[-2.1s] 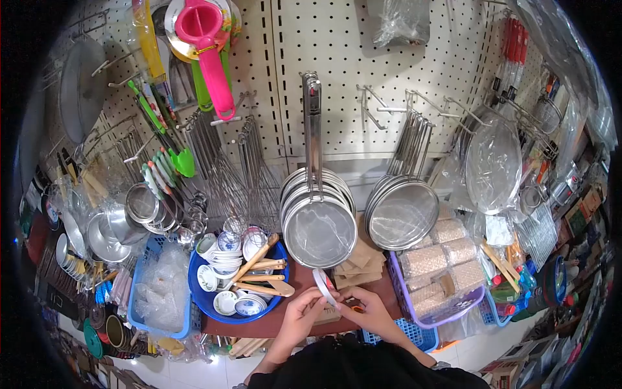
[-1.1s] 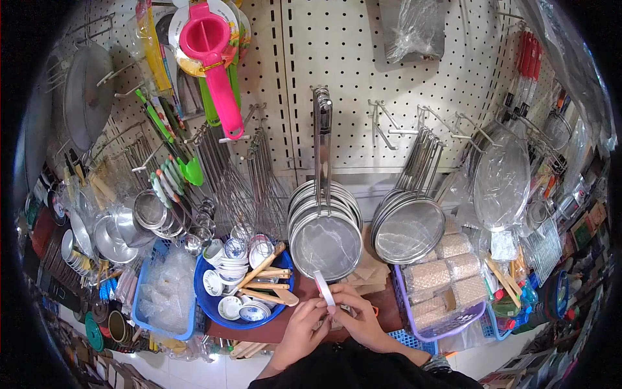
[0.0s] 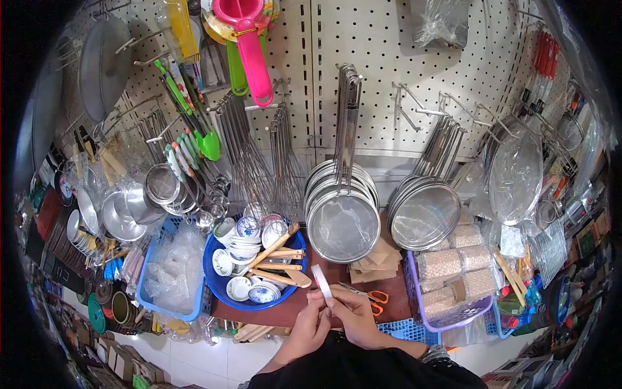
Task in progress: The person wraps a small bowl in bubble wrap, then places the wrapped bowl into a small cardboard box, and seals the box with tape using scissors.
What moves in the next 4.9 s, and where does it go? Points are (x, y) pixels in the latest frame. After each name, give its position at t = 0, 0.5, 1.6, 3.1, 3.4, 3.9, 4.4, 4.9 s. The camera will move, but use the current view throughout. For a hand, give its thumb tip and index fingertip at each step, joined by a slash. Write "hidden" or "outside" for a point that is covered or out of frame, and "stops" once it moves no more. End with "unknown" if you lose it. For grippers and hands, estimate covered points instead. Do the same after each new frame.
roll of clear tape: (323, 285) (318, 292) (298, 309) (296, 308) (289, 316) (288, 315) (287, 313) (276, 315)
left hand: (327, 312)/(330, 300) (326, 319)/(329, 305) (309, 333)/(310, 324) (296, 329)/(300, 325) (299, 340)/(296, 333) (301, 338)/(299, 334) (299, 336)/(297, 330) (289, 335)/(288, 328)
right hand: (327, 300)/(313, 296) (323, 307)/(310, 304) (303, 328)/(287, 320) (314, 327)/(315, 307) (305, 338)/(302, 329) (311, 329)/(309, 326) (309, 328)/(309, 319) (296, 329)/(293, 317)

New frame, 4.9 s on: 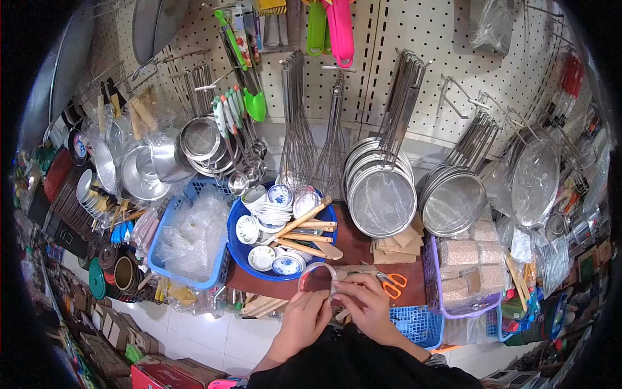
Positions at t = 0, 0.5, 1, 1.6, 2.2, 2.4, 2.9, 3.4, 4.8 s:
roll of clear tape: (318, 281) (313, 286) (318, 284) (344, 273) (359, 260) (362, 256) (366, 252) (369, 253) (384, 286)
left hand: (327, 303)/(329, 295) (324, 307)/(324, 297) (330, 308)/(331, 295) (352, 295)/(354, 282) (370, 283)/(370, 271) (373, 280)/(373, 267) (378, 273)/(377, 261) (380, 273)/(378, 265) (387, 297)/(394, 278)
right hand: (338, 297)/(338, 283) (334, 296)/(335, 289) (343, 295)/(342, 291) (368, 286)/(368, 279) (378, 276)/(379, 265) (381, 270)/(382, 262) (384, 262)/(388, 256) (392, 266)/(394, 260) (399, 273)/(398, 272)

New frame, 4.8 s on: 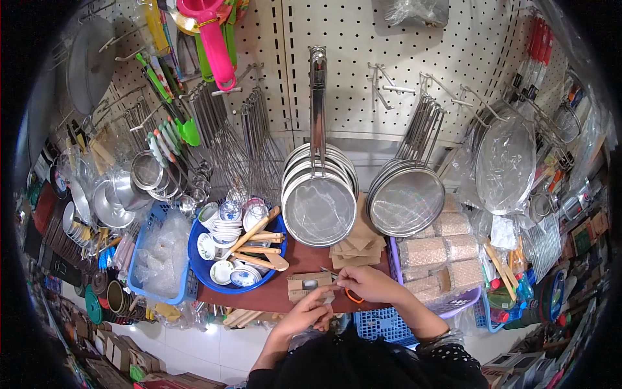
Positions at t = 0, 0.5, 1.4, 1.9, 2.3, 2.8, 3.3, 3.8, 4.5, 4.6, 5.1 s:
roll of clear tape: (326, 297) (320, 296) (303, 298) (296, 297) (288, 299) (289, 303) (293, 304) (296, 304) (303, 309) stops
orange-handled scissors: (346, 287) (347, 285) (357, 289) (351, 285) (342, 287) (335, 280) (339, 281) (342, 283) (345, 287) stops
left hand: (329, 309)/(337, 288) (324, 303)/(328, 282) (307, 298)/(299, 267) (300, 295)/(293, 265) (292, 297)/(287, 267) (292, 301)/(289, 270) (297, 302)/(294, 271) (300, 305)/(298, 273) (306, 308)/(303, 277) stops
right hand: (339, 284)/(341, 281) (348, 274)/(361, 264) (363, 302)/(370, 295) (346, 298)/(354, 278) (339, 304)/(348, 282) (340, 299)/(350, 277) (346, 298)/(352, 275) (349, 299)/(353, 277) (352, 302)/(356, 282) stops

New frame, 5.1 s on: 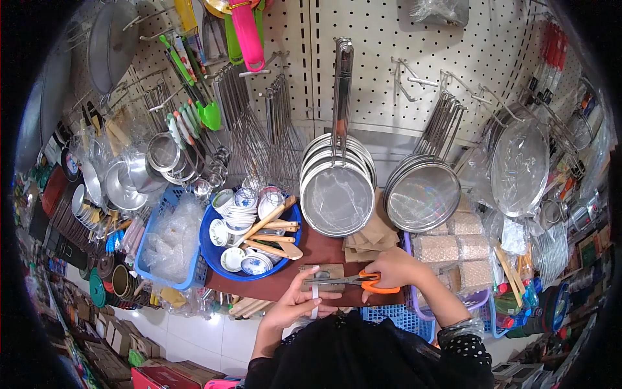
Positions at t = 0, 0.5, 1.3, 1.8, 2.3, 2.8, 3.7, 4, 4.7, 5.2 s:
roll of clear tape: (315, 301) (313, 301) (311, 278) (346, 275) (367, 275) stops
orange-handled scissors: (360, 281) (366, 268) (354, 273) stops
left hand: (319, 300)/(317, 267) (318, 300)/(308, 263) (319, 288)/(298, 253) (332, 295)/(318, 255) (318, 288)/(309, 254) (328, 303)/(311, 267) (313, 289)/(285, 269) (319, 286)/(294, 266) (315, 285)/(313, 269) (328, 291)/(324, 273)
right hand: (366, 294)/(372, 276) (366, 277)/(378, 272) (353, 274)/(351, 269) (354, 267)/(347, 267) (376, 269)/(384, 259) (338, 268)/(323, 268) (364, 248)/(354, 263) (341, 249)/(335, 268) (335, 254)/(335, 268) (340, 257)/(344, 268)

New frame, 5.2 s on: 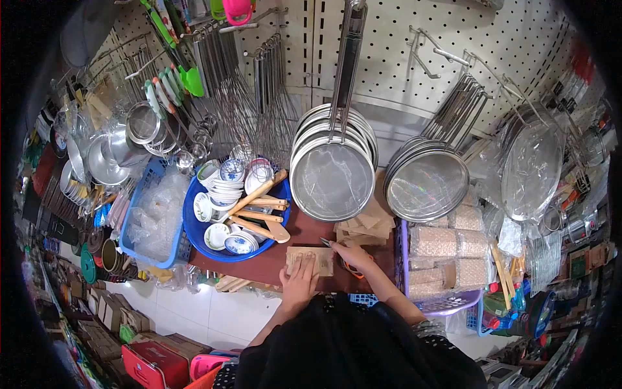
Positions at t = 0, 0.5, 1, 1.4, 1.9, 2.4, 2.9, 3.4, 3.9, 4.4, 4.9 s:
sheet of bubble wrap: hidden hidden hidden hidden hidden hidden hidden hidden (136, 214) (155, 216) (139, 218)
left hand: (316, 277)/(313, 258) (324, 282)/(318, 261) (328, 285)/(325, 267) (327, 284)/(311, 259) (327, 284)/(312, 260) (326, 283)/(311, 258) (326, 281)/(310, 258) (291, 276)/(285, 256) (151, 232)/(143, 222) (166, 248)/(162, 240) (153, 232)/(152, 230)
right hand: (331, 241)/(334, 252) (327, 247)/(329, 256) (325, 252)/(329, 255) (326, 266)/(333, 259) (327, 260)/(333, 249) (324, 262)/(332, 250) (328, 259)/(333, 249) (311, 259)/(311, 253) (163, 235)/(162, 231) (151, 229)/(155, 222) (153, 186)/(152, 187)

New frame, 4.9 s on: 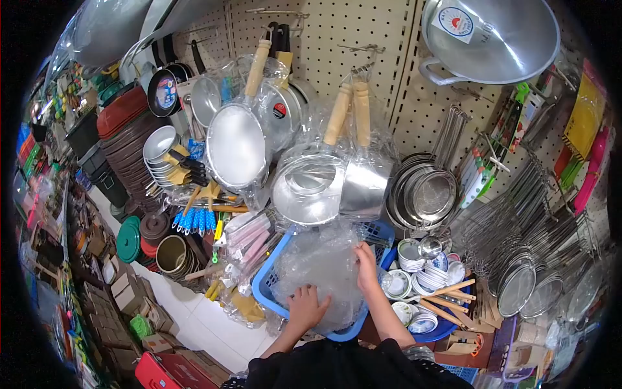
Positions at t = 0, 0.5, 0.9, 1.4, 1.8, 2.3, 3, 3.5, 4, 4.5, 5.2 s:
small cardboard box: (461, 343) (461, 343) (461, 343) (461, 343) (461, 343) (461, 343) (461, 343) (461, 342) (459, 342) (450, 342) (493, 345)
sheet of bubble wrap: (319, 277) (334, 290) (343, 302) (361, 284) (403, 297) (458, 336) (450, 351) (433, 345) (434, 344) (437, 345) (454, 343)
left hand: (329, 296)/(316, 288) (266, 272)/(296, 265) (310, 296)/(314, 281) (307, 279)/(301, 271) (346, 270)/(339, 259) (417, 313)/(409, 303) (454, 359)/(451, 344) (437, 350)/(432, 344) (439, 350)/(436, 343) (443, 348)/(443, 346) (462, 358)/(457, 336)
right hand: (356, 248)/(351, 247) (376, 288)/(359, 276) (377, 301)/(378, 284) (412, 290)/(409, 286) (454, 292)/(447, 293) (484, 327)/(483, 329) (477, 348)/(482, 340) (471, 347)/(476, 338) (470, 344)/(475, 341) (466, 344)/(459, 343) (504, 352)/(496, 348)

